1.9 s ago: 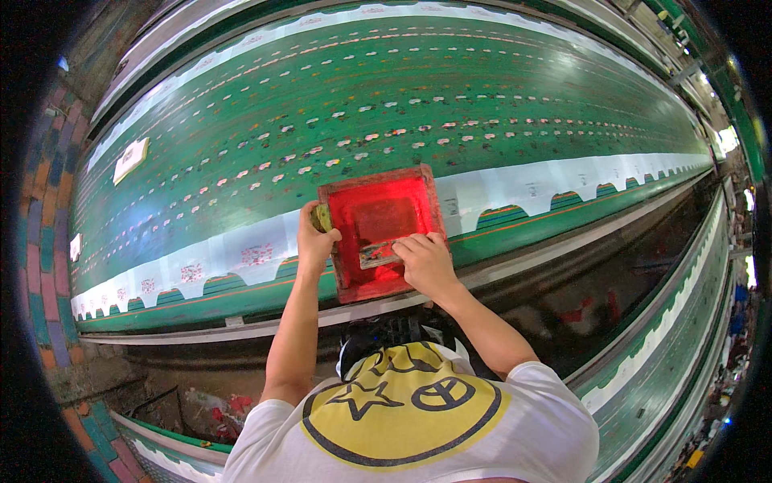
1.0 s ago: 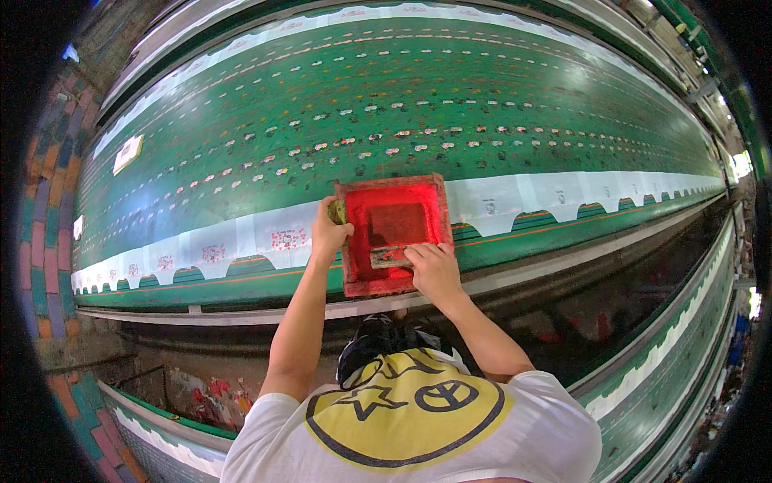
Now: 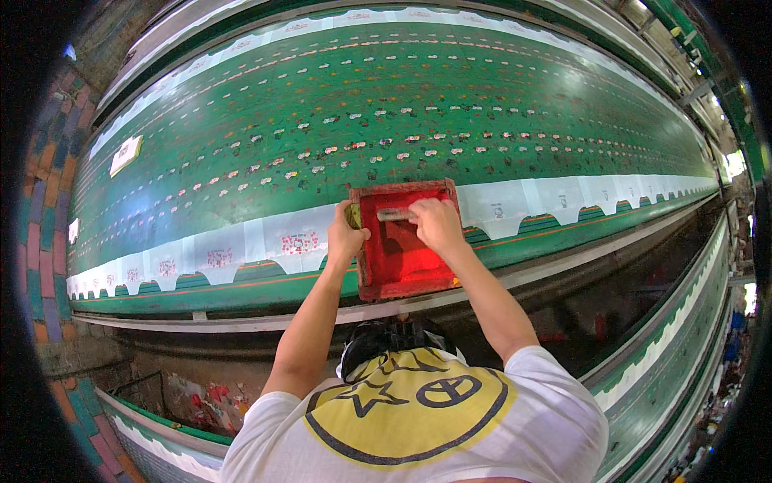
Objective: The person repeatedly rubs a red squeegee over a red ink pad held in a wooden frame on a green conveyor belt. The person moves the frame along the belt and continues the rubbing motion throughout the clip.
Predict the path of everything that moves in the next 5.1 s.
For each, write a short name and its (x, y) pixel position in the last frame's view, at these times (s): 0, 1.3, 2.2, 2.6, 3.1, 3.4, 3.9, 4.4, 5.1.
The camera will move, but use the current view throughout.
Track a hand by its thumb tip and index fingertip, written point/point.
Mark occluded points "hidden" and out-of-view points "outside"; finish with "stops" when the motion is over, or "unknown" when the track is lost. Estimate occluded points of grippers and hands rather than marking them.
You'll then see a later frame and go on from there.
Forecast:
wooden screen frame with red ink: (408, 238) (490, 224) (491, 223) (492, 224) (498, 220) (540, 211) (550, 214) stops
ink-stained squeegee: (404, 215) (501, 244) (496, 217) (494, 197) (509, 240) (551, 229) (564, 230) (565, 231) (557, 198)
left hand: (368, 231)/(349, 202) (454, 216)/(437, 189) (456, 216)/(437, 189) (458, 217)/(440, 189) (467, 214)/(451, 185) (513, 204)/(499, 178) (525, 207)/(511, 181) stops
right hand: (417, 221)/(414, 214) (515, 250)/(510, 241) (507, 224)/(504, 215) (503, 201)/(501, 195) (525, 247)/(520, 236) (564, 235)/(559, 226) (574, 237)/(570, 228) (574, 236)/(570, 227) (564, 204)/(562, 196)

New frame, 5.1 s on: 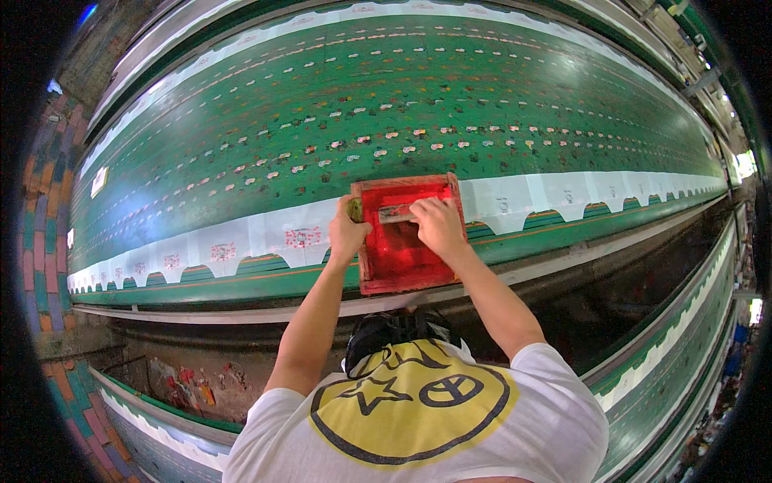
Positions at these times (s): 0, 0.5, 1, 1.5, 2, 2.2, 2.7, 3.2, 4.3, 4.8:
wooden screen frame with red ink: (409, 232) (409, 232) (446, 221) (490, 219) (490, 217) (477, 214) (359, 234) (359, 236) (496, 218) (497, 218)
ink-stained squeegee: (405, 214) (410, 251) (455, 242) (506, 239) (506, 244) (498, 247) (395, 264) (393, 266) (510, 252) (511, 250)
left hand: (367, 226)/(351, 197) (369, 227)/(352, 199) (405, 215)/(388, 185) (454, 212)/(437, 183) (451, 212)/(435, 181) (433, 212)/(415, 183) (311, 262)/(279, 243) (312, 261)/(282, 242) (457, 211)/(442, 183) (458, 211)/(443, 183)
right hand: (419, 220)/(414, 211) (427, 256)/(419, 245) (470, 250)/(463, 240) (515, 245)/(509, 236) (512, 253)/(506, 242) (503, 257)/(496, 246) (473, 264)/(476, 246) (468, 257)/(468, 245) (539, 243)/(538, 240) (540, 243)/(539, 239)

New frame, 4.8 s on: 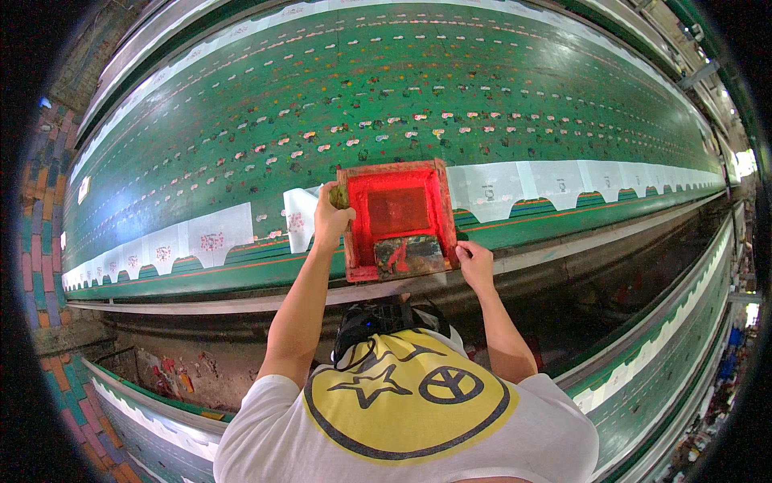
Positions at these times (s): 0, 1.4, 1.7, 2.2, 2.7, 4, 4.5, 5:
ink-stained squeegee: (409, 256) (406, 261) (402, 256) (402, 256) (402, 256) (406, 256) (400, 242) (397, 218)
white fabric piece: (300, 219) (322, 216) (316, 218) (277, 223) (282, 224) stops
left hand: (352, 213)/(338, 184) (330, 204)/(326, 202) (328, 194)/(324, 190) (256, 213)/(258, 216) (253, 214)/(254, 213) (356, 203)/(336, 179) (350, 204)/(339, 182) (352, 205)/(343, 182)
right hand: (456, 247)/(458, 242) (394, 252)/(396, 245) (378, 260)/(380, 254) (338, 262)/(340, 256) (326, 272)/(327, 266) (420, 279)/(417, 256) (418, 248)/(411, 237) (412, 225)/(407, 216)

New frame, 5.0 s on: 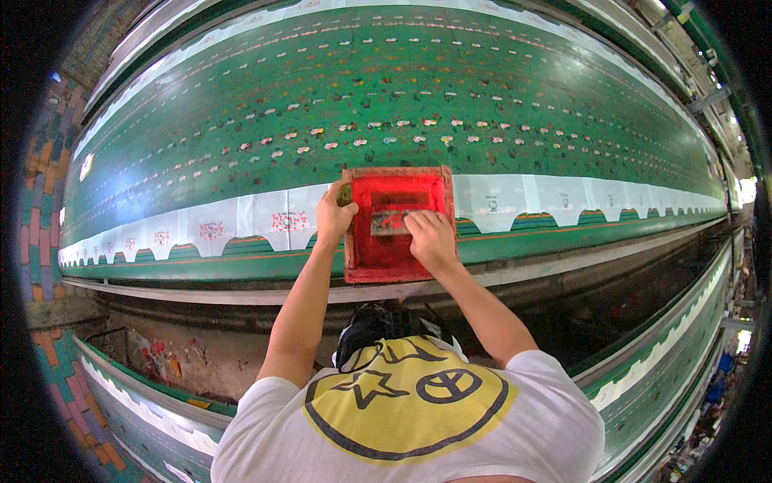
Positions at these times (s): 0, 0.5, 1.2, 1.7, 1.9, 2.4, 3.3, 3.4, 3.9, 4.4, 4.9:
wooden screen frame with red ink: (399, 223) (397, 224) (397, 223) (450, 209) (486, 210) (495, 215) (499, 215) stops
ink-stained squeegee: (398, 222) (395, 199) (405, 262) (451, 251) (485, 248) (490, 250) (498, 247) (497, 243) (481, 183) (487, 237) (495, 185)
left hand: (354, 205)/(346, 181) (353, 205)/(344, 181) (354, 213)/(343, 182) (399, 198)/(387, 166) (435, 199)/(426, 168) (442, 203)/(430, 174) (446, 206)/(434, 175) (447, 206)/(436, 175) (448, 188)/(437, 174) (439, 184)/(430, 176) (442, 183)/(432, 175)
right hand: (412, 230)/(408, 220) (411, 205)/(409, 198) (448, 242)/(462, 232) (487, 230)/(496, 224) (514, 228)/(521, 223) (518, 237)/(523, 227) (508, 260)/(503, 246) (508, 252)/(503, 240) (491, 187)/(489, 180) (501, 230)/(492, 228) (506, 189)/(505, 184)

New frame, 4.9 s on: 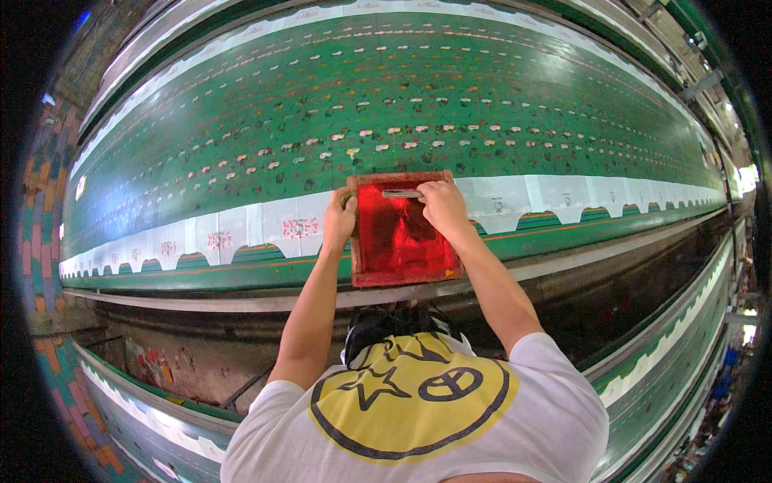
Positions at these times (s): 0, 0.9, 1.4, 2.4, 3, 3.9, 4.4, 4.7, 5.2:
wooden screen frame with red ink: (405, 228) (404, 229) (405, 226) (489, 216) (491, 216) (489, 219) (494, 216) (539, 207) (552, 212)
ink-stained squeegee: (408, 194) (402, 214) (404, 247) (498, 236) (501, 234) (492, 188) (505, 229) (548, 221) (567, 223)
left hand: (353, 197)/(347, 189) (359, 201)/(350, 189) (362, 215)/(348, 187) (451, 203)/(438, 177) (454, 204)/(441, 176) (455, 206)/(442, 179) (458, 205)/(445, 177) (507, 194)/(495, 167) (527, 202)/(514, 175)
right hand: (424, 197)/(422, 192) (423, 221)/(414, 212) (423, 256)/(415, 244) (512, 243)/(507, 233) (513, 238)/(509, 229) (504, 191)/(502, 186) (520, 232)/(515, 225) (560, 226)/(556, 219) (576, 229)/(573, 221)

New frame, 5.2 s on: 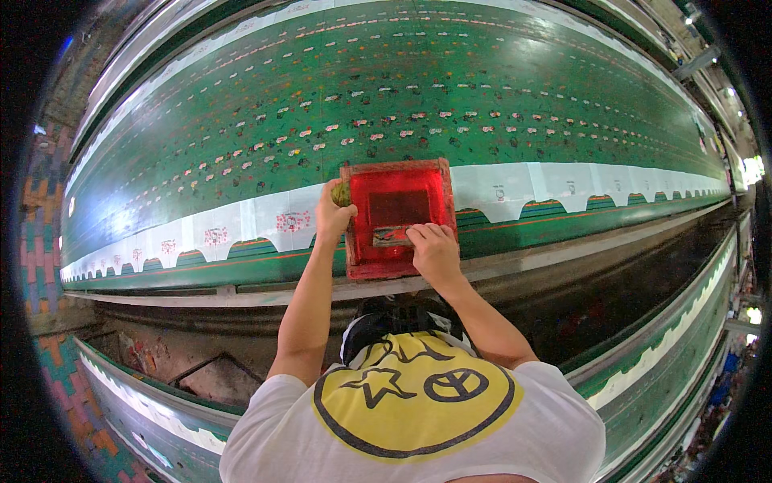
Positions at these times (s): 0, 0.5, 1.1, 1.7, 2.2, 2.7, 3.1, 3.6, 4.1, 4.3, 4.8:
wooden screen frame with red ink: (399, 219) (399, 218) (403, 219) (406, 215) (491, 204) stops
ink-stained squeegee: (399, 235) (402, 248) (394, 186) (408, 233) (498, 219) (501, 223) (502, 222) (499, 215) (496, 170) (496, 182) (505, 240)
left hand: (355, 210)/(340, 181) (356, 210)/(340, 183) (359, 207)/(345, 180) (363, 205)/(349, 177) (452, 193)/(437, 165) stops
right hand: (417, 242)/(410, 231) (421, 254)/(414, 244) (410, 190)/(405, 182) (429, 238)/(419, 229) (515, 226)/(509, 217) (516, 229)/(511, 220) (517, 228)/(511, 220) (513, 219)/(508, 212) (505, 175)/(506, 169) (507, 187)/(503, 180) (516, 254)/(509, 240)

